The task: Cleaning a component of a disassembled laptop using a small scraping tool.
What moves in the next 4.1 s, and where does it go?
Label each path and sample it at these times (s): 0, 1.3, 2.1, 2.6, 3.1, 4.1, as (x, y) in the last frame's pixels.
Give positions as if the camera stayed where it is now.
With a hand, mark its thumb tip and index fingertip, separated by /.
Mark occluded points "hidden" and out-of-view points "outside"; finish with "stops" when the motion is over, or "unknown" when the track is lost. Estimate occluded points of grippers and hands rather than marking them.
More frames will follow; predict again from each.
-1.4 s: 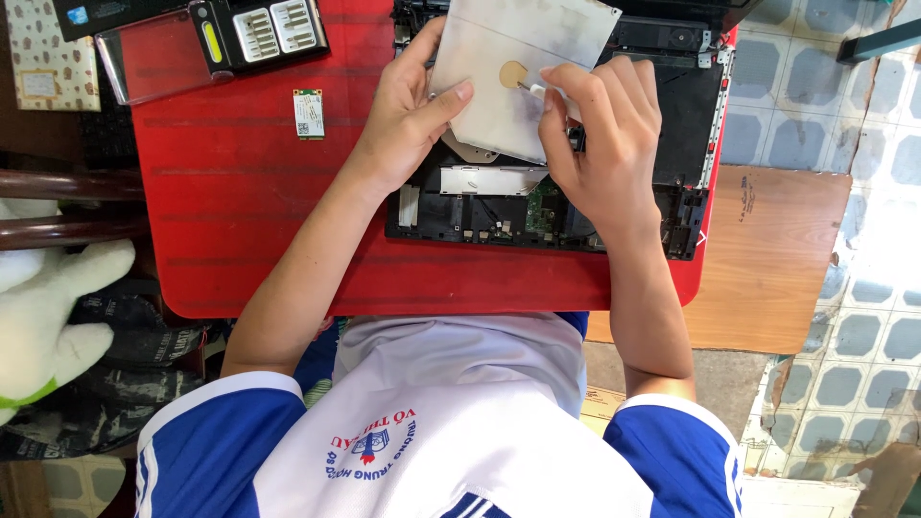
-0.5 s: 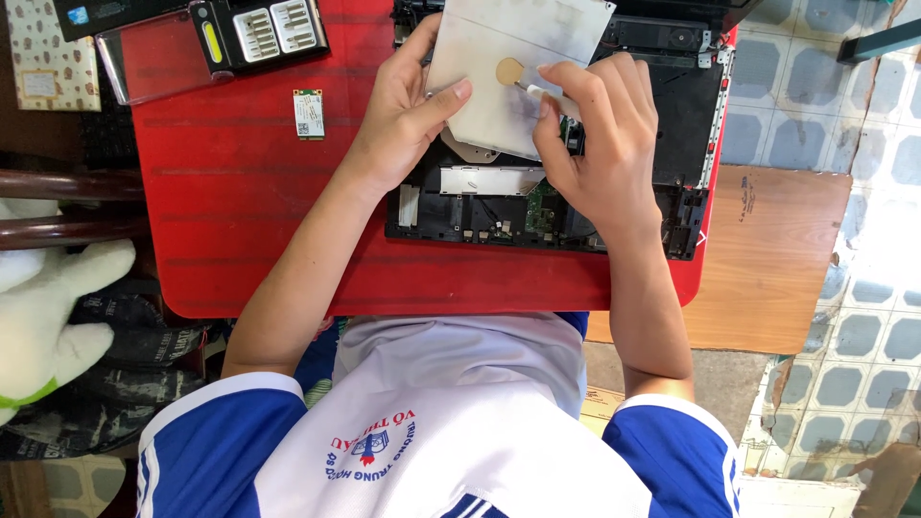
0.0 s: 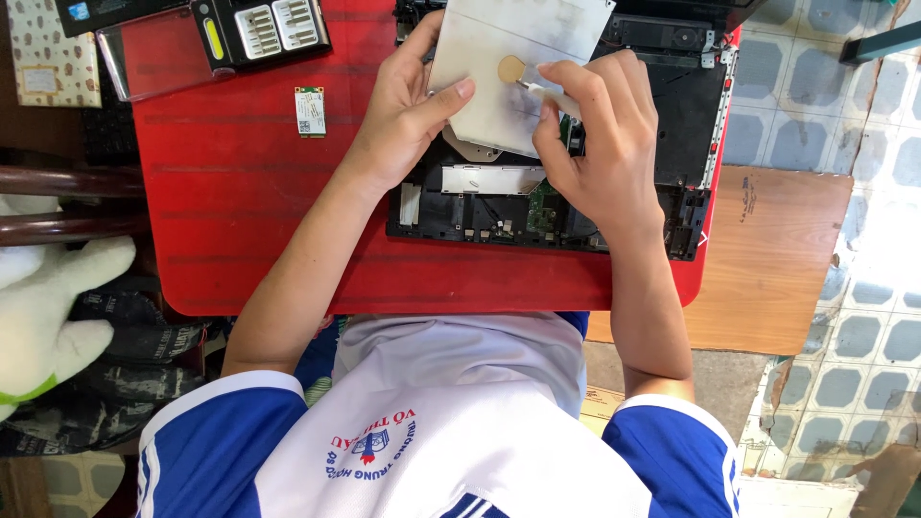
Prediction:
silver optical drive with round sticker: (511, 68) (521, 83) (525, 86) (528, 89) (522, 82) (520, 82)
left hand: (476, 85)/(474, 19) (481, 91)/(485, 27) (492, 99)/(493, 33) (497, 104)/(498, 37) (488, 97)/(489, 32) (490, 98)/(491, 31)
right hand: (553, 99)/(547, 76) (532, 97)/(537, 96) (552, 91)/(547, 72) (553, 89)/(552, 73) (543, 92)/(541, 78) (541, 92)/(532, 86)

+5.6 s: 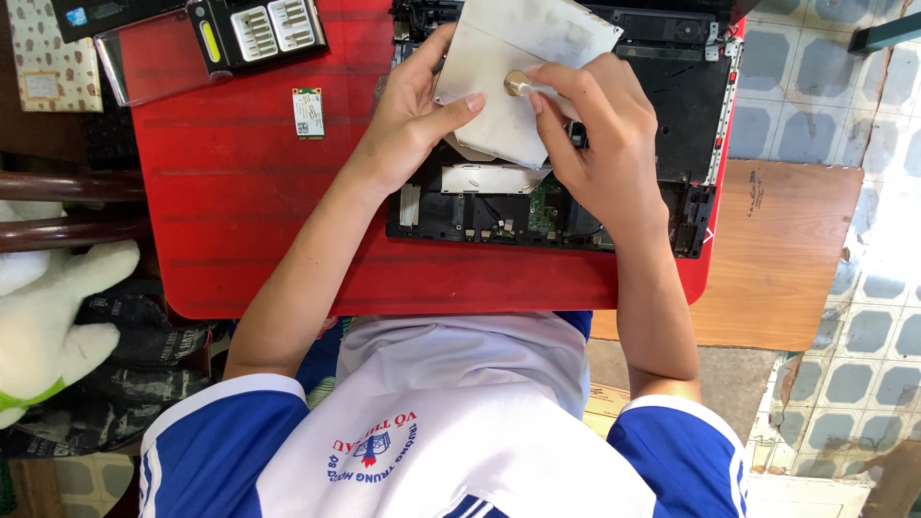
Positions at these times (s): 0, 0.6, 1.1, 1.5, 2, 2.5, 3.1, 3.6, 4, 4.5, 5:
silver optical drive with round sticker: (517, 81) (517, 82) (516, 82) (515, 81) (513, 80) (498, 82) (485, 67) stops
small silver screwdriver: (554, 99) (549, 97) (553, 99) (553, 101) (551, 99) (548, 112) (528, 120) stops
left hand: (485, 98)/(486, 29) (485, 97)/(488, 31) (486, 97)/(488, 31) (484, 98)/(484, 30) (484, 97)/(484, 30) (470, 78)/(472, 33) (448, 108)/(444, 48) unknown
right hand: (535, 91)/(535, 78) (540, 94)/(532, 75) (539, 91)/(533, 77) (535, 94)/(536, 75) (533, 95)/(532, 75) (532, 100)/(527, 88) (516, 108)/(508, 89) stops

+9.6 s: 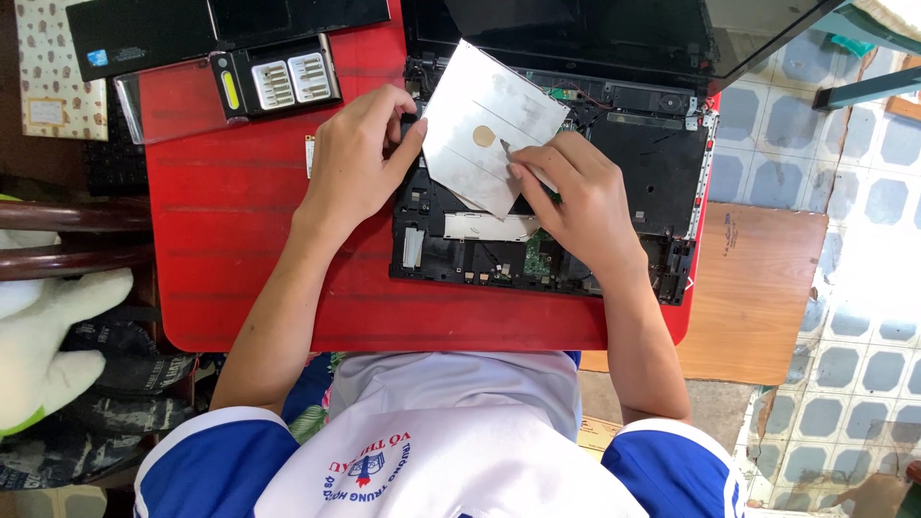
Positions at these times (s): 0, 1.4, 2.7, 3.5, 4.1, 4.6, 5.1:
small silver screwdriver: (532, 168) (529, 172) (545, 179) (542, 170) (547, 165) (548, 170) (562, 160)
left hand: (419, 121)/(410, 118) (427, 126)/(409, 136) (426, 129)/(407, 143) (427, 128)/(408, 142) (433, 129)/(410, 150) (445, 150)/(443, 163) (426, 136)/(422, 149)
right hand: (519, 165)/(519, 159) (513, 168)/(521, 163) (530, 164)/(525, 148) (531, 165)/(526, 141) (533, 157)/(533, 137) (531, 163)/(533, 145) (553, 151)/(551, 140)

